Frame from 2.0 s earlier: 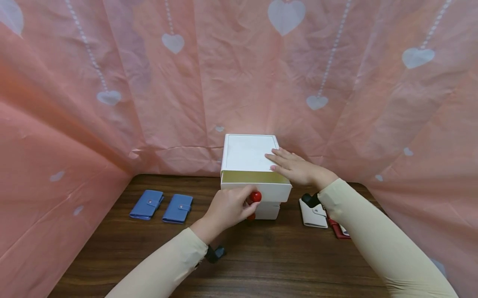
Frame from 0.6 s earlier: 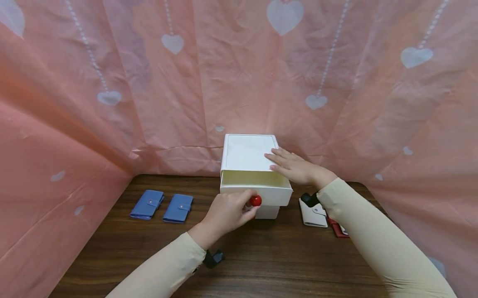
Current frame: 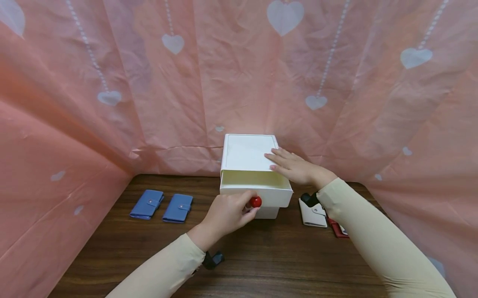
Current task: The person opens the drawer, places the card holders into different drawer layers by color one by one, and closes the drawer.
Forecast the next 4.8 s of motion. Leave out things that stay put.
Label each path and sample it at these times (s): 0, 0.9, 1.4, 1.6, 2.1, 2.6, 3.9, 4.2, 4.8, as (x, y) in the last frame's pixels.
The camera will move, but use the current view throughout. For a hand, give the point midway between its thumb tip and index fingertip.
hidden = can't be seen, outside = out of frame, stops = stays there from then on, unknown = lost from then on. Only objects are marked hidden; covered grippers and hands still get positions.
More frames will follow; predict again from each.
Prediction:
left hand: (261, 203) (262, 205) (262, 205) (262, 205) (262, 206) (261, 206) (223, 206) (216, 200) (204, 193)

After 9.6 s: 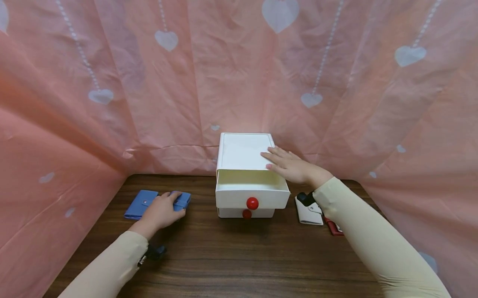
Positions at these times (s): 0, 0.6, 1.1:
blue card holder: (178, 201) (184, 191) (190, 181)
left hand: (187, 200) (193, 191) (199, 181)

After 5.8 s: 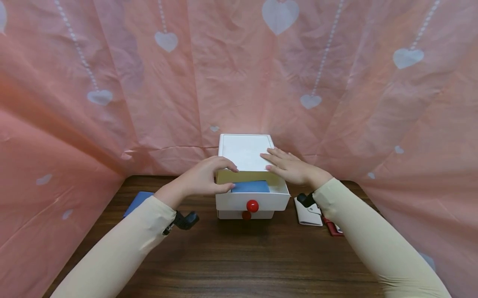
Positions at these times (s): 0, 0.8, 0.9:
left hand: (240, 180) (230, 182) (226, 181)

